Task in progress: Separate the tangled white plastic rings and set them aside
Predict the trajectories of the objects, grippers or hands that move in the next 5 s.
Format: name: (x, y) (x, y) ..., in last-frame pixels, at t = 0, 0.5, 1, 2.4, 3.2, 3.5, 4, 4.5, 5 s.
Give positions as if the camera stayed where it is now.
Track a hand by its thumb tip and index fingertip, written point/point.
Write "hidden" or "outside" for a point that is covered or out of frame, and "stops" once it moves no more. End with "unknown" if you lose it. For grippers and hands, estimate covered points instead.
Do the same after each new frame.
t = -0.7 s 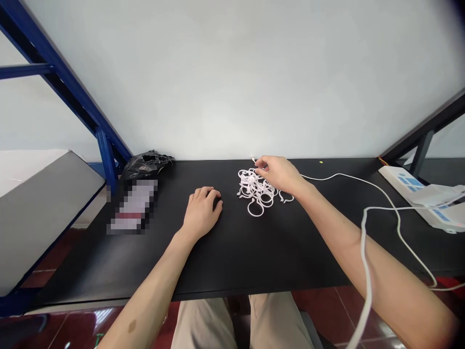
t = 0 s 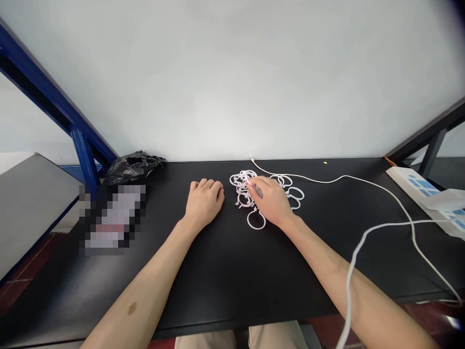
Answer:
white plastic ring: hidden hidden (240, 196) (239, 196) (218, 185) (191, 180) stops
left hand: (221, 188)/(221, 191) (230, 187)/(233, 189) (233, 193)/(239, 192) (239, 203)/(246, 189) (220, 189)/(219, 174) (201, 185)/(196, 172) (230, 199)/(235, 191) (232, 196)/(232, 199) (231, 198)/(231, 200)
right hand: (250, 185)/(246, 186) (239, 199)/(232, 197) (243, 198)/(242, 188) (246, 196)/(241, 189) (251, 191)/(244, 188) (244, 205)/(239, 203) (240, 201)/(232, 198) (244, 198)/(237, 192) (239, 200)/(235, 194)

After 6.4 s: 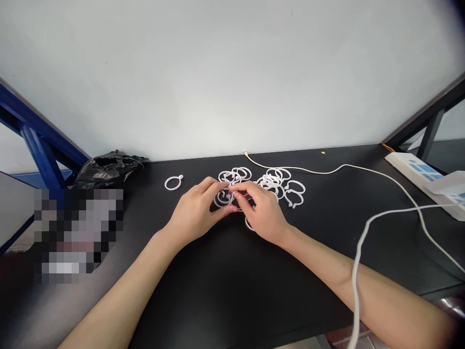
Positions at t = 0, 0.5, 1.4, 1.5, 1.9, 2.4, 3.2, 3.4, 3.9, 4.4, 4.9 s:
white plastic ring: (224, 197) (225, 196) (174, 188) (172, 191) (168, 196) stops
white plastic ring: hidden hidden hidden hidden (225, 196) (222, 198) (223, 199) (222, 198) (203, 184) (176, 189) (180, 191)
left hand: (234, 206)/(229, 186) (230, 201)/(229, 184) (181, 188)/(176, 182) (179, 188)/(173, 184) (222, 192)/(223, 189) (215, 190)/(220, 189) (229, 206)/(230, 189) (228, 204)/(229, 189) (204, 189)/(208, 175) (183, 183)/(175, 175) (219, 194)/(218, 193)
right hand: (238, 194)/(230, 191) (237, 193)/(232, 182) (233, 204)/(225, 201) (233, 204)/(224, 204) (232, 202)/(222, 208) (237, 201)/(223, 188) (237, 195)/(229, 195) (237, 195)/(229, 196) (238, 194)/(232, 183) (231, 208)/(230, 205) (228, 205)/(228, 205)

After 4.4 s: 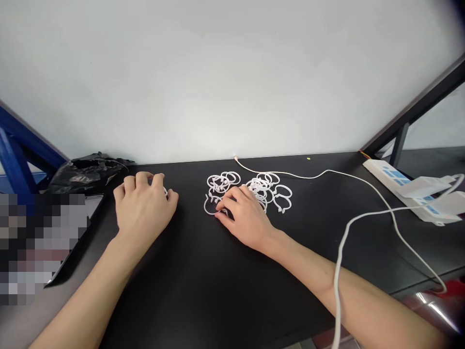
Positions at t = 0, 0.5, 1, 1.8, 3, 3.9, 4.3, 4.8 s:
white plastic ring: (212, 206) (209, 203) (205, 207) (208, 206) (155, 198) stops
white plastic ring: hidden hidden hidden hidden (221, 209) (207, 212) (206, 212) (178, 193)
left hand: (169, 187)/(161, 178) (207, 198)/(206, 197) (204, 197)/(207, 197) (215, 211)/(218, 200) (209, 198)/(212, 196) (200, 198)/(210, 196) (200, 200)/(212, 197) (171, 188)/(174, 190)
right hand: (218, 212)/(217, 210) (215, 209)/(215, 210) (220, 206)/(212, 200) (222, 203)/(213, 202) (226, 198)/(218, 195) (221, 207)/(209, 203) (221, 207)/(212, 209) (224, 203)/(219, 195)

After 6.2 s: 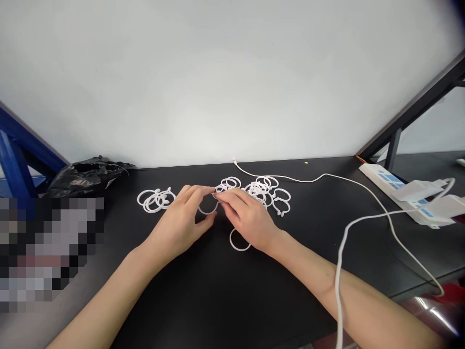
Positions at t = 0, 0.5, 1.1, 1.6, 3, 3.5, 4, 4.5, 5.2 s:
white plastic ring: (208, 204) (207, 205) (164, 190) (165, 195) (165, 195) hidden hidden hidden hidden
white plastic ring: (240, 239) (240, 239) (240, 239) (240, 239) (214, 212) (199, 201) (188, 194) (179, 188) (179, 188)
white plastic ring: hidden hidden hidden hidden hidden hidden hidden (216, 218) (225, 211)
left hand: (212, 211)/(215, 191) (212, 207)/(214, 193) (178, 194)/(162, 173) (181, 196)/(166, 183) (219, 219)/(222, 208) (207, 204)/(205, 191) (193, 198)/(195, 184) (203, 199)/(211, 197) (202, 197)/(201, 200)
right hand: (226, 203)/(213, 199) (228, 201)/(216, 197) (229, 200)/(223, 195) (255, 223)/(236, 224) (219, 212)/(220, 211) (224, 203)/(223, 191) (225, 205)/(223, 202) (221, 208)/(216, 197) (231, 206)/(224, 202)

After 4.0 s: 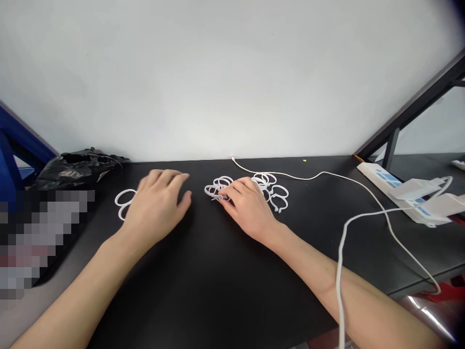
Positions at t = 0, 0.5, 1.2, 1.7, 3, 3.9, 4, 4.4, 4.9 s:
white plastic ring: (184, 188) (174, 181) (174, 181) (174, 181) (174, 181) hidden hidden hidden hidden
white plastic ring: hidden (201, 201) (193, 199) (159, 190) hidden hidden hidden hidden hidden
white plastic ring: hidden (212, 212) (221, 206) (208, 208) hidden hidden hidden hidden hidden
white plastic ring: hidden hidden hidden hidden (223, 202) (201, 218) (204, 210) (206, 206) (207, 208)
left hand: (188, 191)/(191, 178) (198, 192)/(207, 191) (198, 190)/(196, 193) (205, 192)/(209, 195) (167, 188)/(162, 189) (184, 184)/(180, 187) (200, 191)/(199, 184) (211, 212)/(213, 198) (213, 213)/(213, 199)
right hand: (222, 199)/(219, 196) (218, 202)/(213, 191) (228, 201)/(221, 197) (224, 205)/(207, 194) (228, 209)/(230, 213) (214, 213)/(206, 213) (217, 211)/(208, 207) (219, 207)/(213, 206) (219, 202)/(211, 205)

